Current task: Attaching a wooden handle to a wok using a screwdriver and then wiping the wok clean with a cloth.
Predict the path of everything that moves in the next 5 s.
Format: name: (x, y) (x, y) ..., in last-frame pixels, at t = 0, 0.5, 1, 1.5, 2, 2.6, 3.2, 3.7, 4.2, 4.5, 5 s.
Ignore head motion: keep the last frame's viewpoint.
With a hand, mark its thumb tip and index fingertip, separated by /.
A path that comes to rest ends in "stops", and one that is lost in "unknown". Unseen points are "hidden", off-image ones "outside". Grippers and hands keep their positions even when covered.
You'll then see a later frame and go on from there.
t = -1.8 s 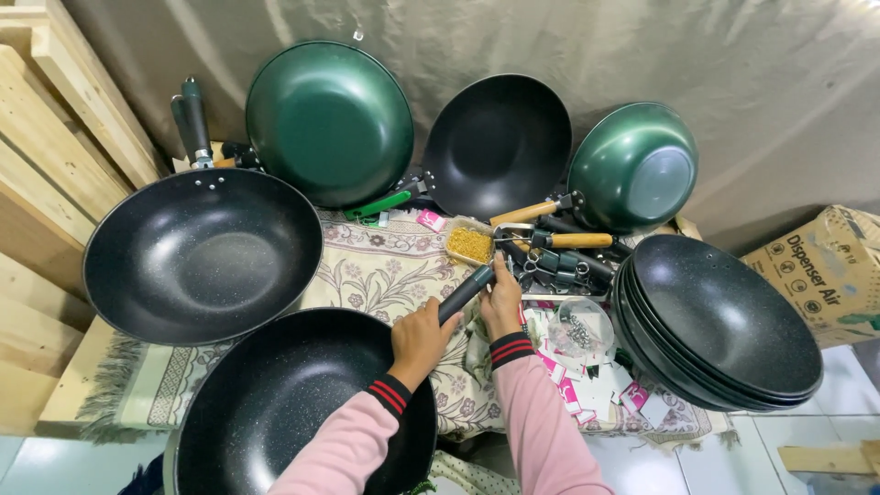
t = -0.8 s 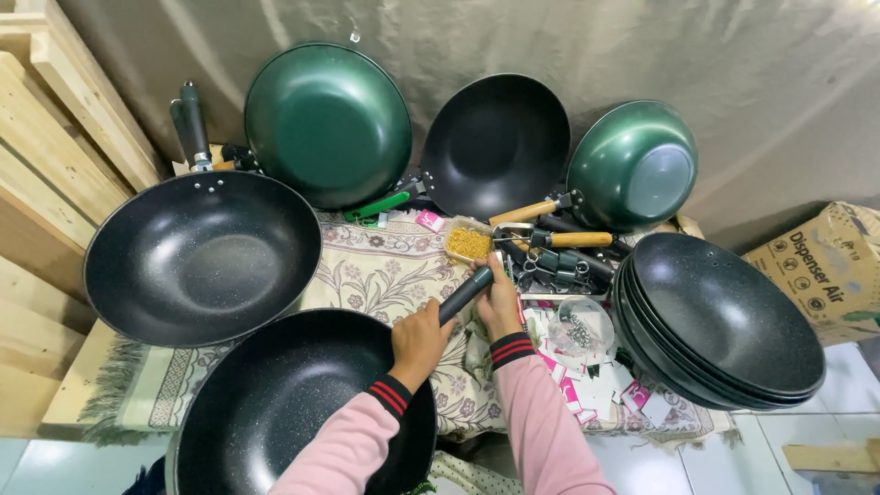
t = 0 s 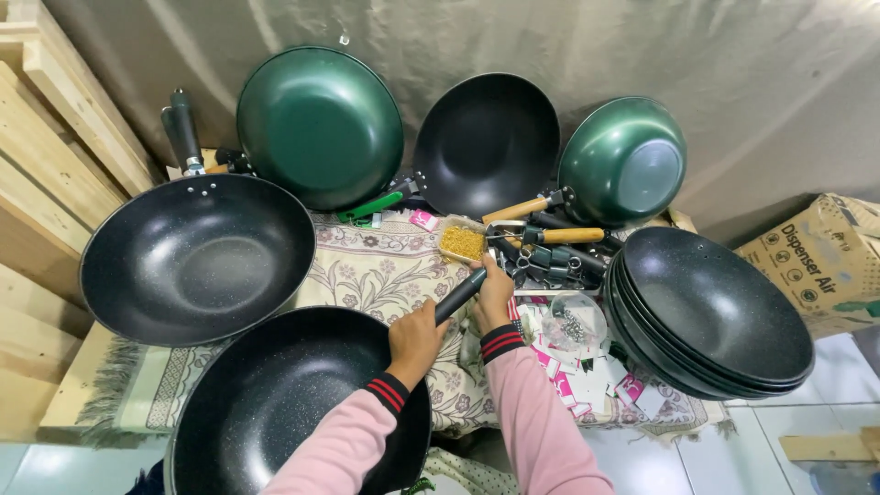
black speckled wok with dark handle: (300, 408) (325, 396) (363, 372) stops
left hand: (452, 322)/(432, 318) (473, 316)/(455, 308) (489, 289)/(472, 281) (443, 242)/(449, 237) (446, 251)/(445, 248) (460, 239)/(460, 218) (460, 260)/(461, 261) (457, 262)/(464, 267) (445, 263)/(447, 262) (449, 249)/(449, 245) (441, 257)/(446, 248)
right hand: (486, 254)/(479, 264) (507, 258)/(520, 247) (499, 242)/(496, 234) (454, 246)/(456, 245) (454, 237)/(457, 243) (458, 218)/(458, 216) (480, 244)/(479, 237) (492, 243)/(484, 240) (485, 240)/(480, 237) (466, 226)/(467, 222) (464, 223)/(464, 221)

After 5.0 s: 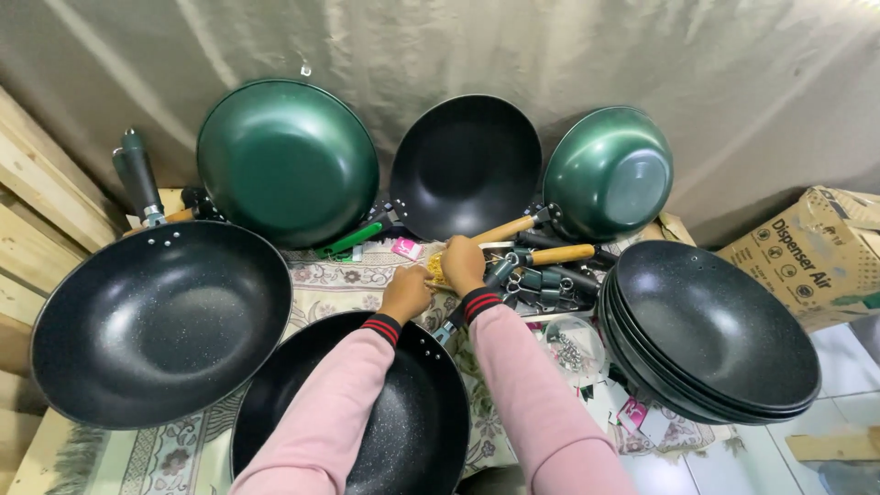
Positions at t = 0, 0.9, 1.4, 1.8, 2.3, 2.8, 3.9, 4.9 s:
small gold safety pin: hidden hidden (451, 258) (453, 268) (462, 289) (479, 303) (487, 327) (478, 332)
left hand: (428, 289)/(432, 278) (423, 295)/(423, 293) (451, 287)/(450, 262) (442, 281)/(452, 272) (457, 304)/(461, 293) (465, 311)/(467, 306) (489, 333)/(487, 328) (481, 334)/(479, 330)
right hand: (449, 252)/(450, 249) (444, 264)/(448, 269) (450, 264)/(449, 262) (449, 258)/(450, 258) (464, 277)/(459, 271) (492, 299)/(493, 296) (518, 325)/(521, 330) (528, 313)/(527, 312)

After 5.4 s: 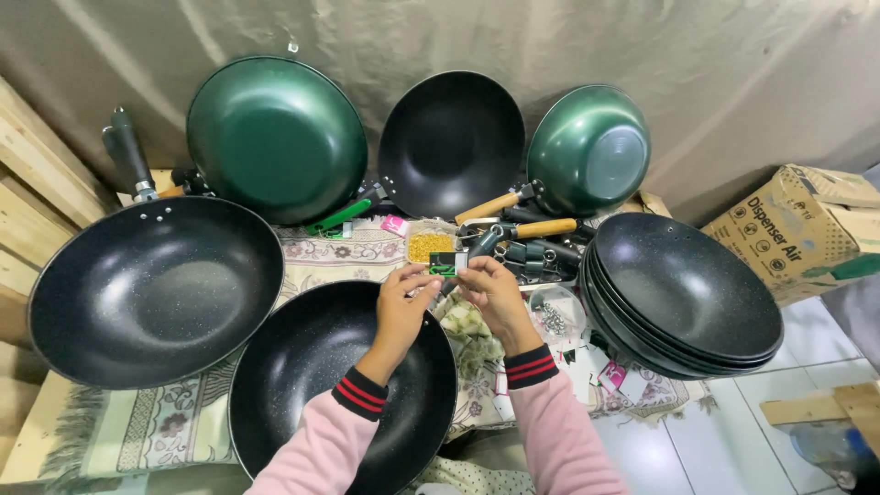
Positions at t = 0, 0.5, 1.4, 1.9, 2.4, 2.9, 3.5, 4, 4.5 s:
small black and green label tag: (447, 263) (423, 263) (413, 271) (412, 273) (410, 271) (411, 272) (414, 285) stops
small gold safety pin: (436, 281) (419, 277) (416, 285) (416, 286) (416, 286) (410, 286) hidden hidden hidden
left hand: (437, 285)/(438, 276) (422, 277)/(416, 271) (419, 286)/(416, 286) (417, 287)/(415, 288) (416, 289)/(412, 284) (409, 288)/(408, 283) (417, 305)/(404, 272) (417, 306)/(410, 276) (416, 307)/(414, 277)
right hand: (457, 270)/(465, 265) (416, 289)/(414, 276) (417, 289)/(425, 277) (420, 288)/(421, 286) (419, 296)/(418, 291) (425, 289)/(426, 282) (417, 292)/(417, 285) (418, 294)/(418, 290) (421, 294)/(423, 294)

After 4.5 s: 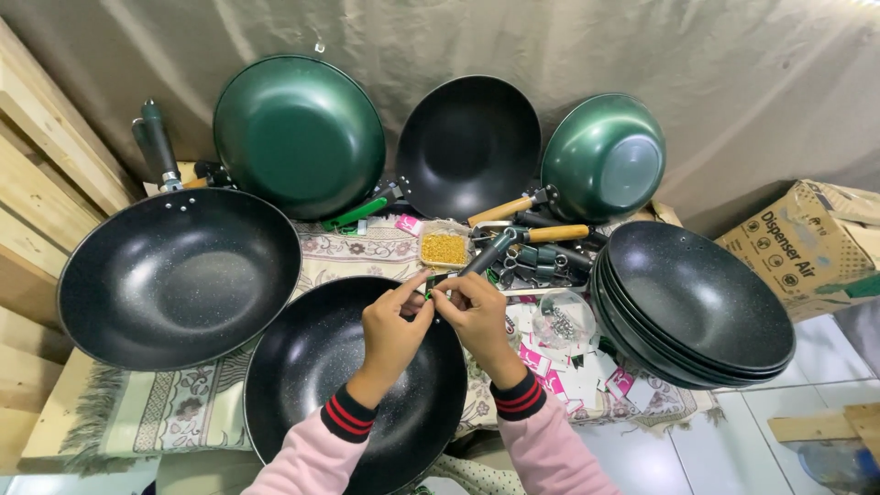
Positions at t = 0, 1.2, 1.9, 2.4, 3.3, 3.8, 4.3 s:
left hand: (430, 303)/(429, 273) (438, 297)/(433, 286) (434, 296)/(434, 289) (441, 299)/(440, 296) (440, 306)/(441, 309) (445, 313)/(444, 313) (439, 306)/(431, 312)
right hand: (435, 290)/(437, 290) (434, 296)/(437, 293) (436, 295)/(439, 293) (443, 299)/(444, 298) (443, 311)/(444, 310) stops

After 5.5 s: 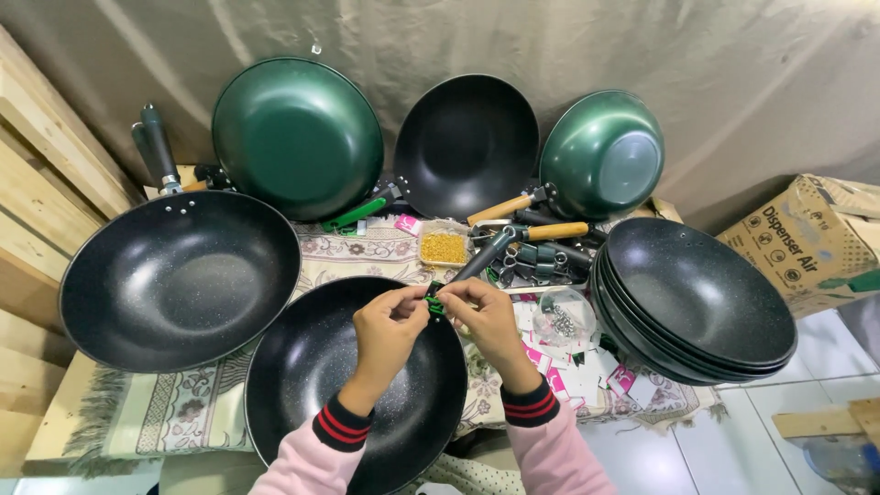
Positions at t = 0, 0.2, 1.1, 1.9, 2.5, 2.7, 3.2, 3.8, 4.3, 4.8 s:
black speckled wok with dark handle: (356, 386) (356, 386) (356, 386) (356, 386) (356, 386) (356, 386) (356, 386) (356, 386) (355, 383) (330, 406)
small black and green label tag: (435, 300) (437, 301) (432, 294) (423, 297) (435, 300) (439, 295) (441, 300) (443, 299) (487, 292) (499, 292)
small gold safety pin: hidden hidden hidden (419, 289) (431, 289) (435, 287) (436, 288) (448, 293) hidden hidden
left hand: (424, 305)/(425, 292) (431, 311)/(432, 291) (428, 295)/(428, 287) (413, 290)/(412, 292) (409, 282)/(408, 286) (428, 284)/(426, 287) (427, 283)/(426, 285) (446, 296)/(443, 293) (454, 312)/(441, 288) (442, 329)/(426, 317)
right hand: (441, 296)/(440, 293) (441, 295)/(441, 291) (432, 292)/(432, 289) (437, 297)/(433, 291) (448, 296)/(446, 288) (446, 296)/(449, 282) (449, 299)/(450, 287) (448, 301)/(447, 294) (485, 302)/(486, 296) (502, 288)/(503, 285)

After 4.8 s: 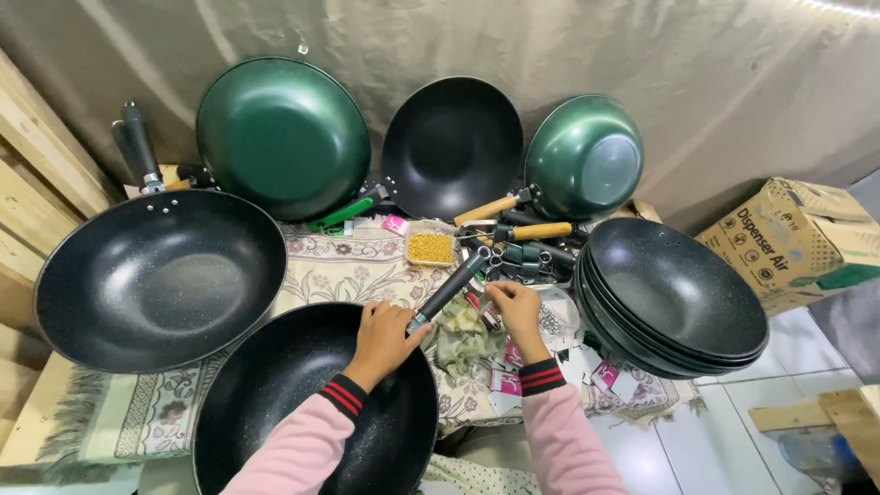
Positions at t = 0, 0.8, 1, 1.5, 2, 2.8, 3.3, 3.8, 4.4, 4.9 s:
black speckled wok with dark handle: (316, 407) (290, 414) stops
small black and green label tag: (485, 292) (471, 278) (466, 277) hidden hidden hidden (468, 275) stops
left hand: (429, 329)/(413, 317) (409, 341)/(394, 333) (406, 340)/(392, 328) (466, 276)/(464, 261) (468, 267)/(464, 261) (469, 261)/(465, 260) (463, 253)/(461, 259) (468, 250)/(466, 252) (470, 257)/(469, 251) (467, 256)/(464, 242)
right hand: (488, 288)/(489, 285) (466, 267)/(463, 264) (467, 269)/(463, 263) (467, 265)/(464, 259) (466, 265)/(464, 261) (462, 266)/(460, 260) (473, 268)/(475, 264) (474, 274)/(474, 258) (476, 264)/(478, 257) (473, 256)/(480, 250)

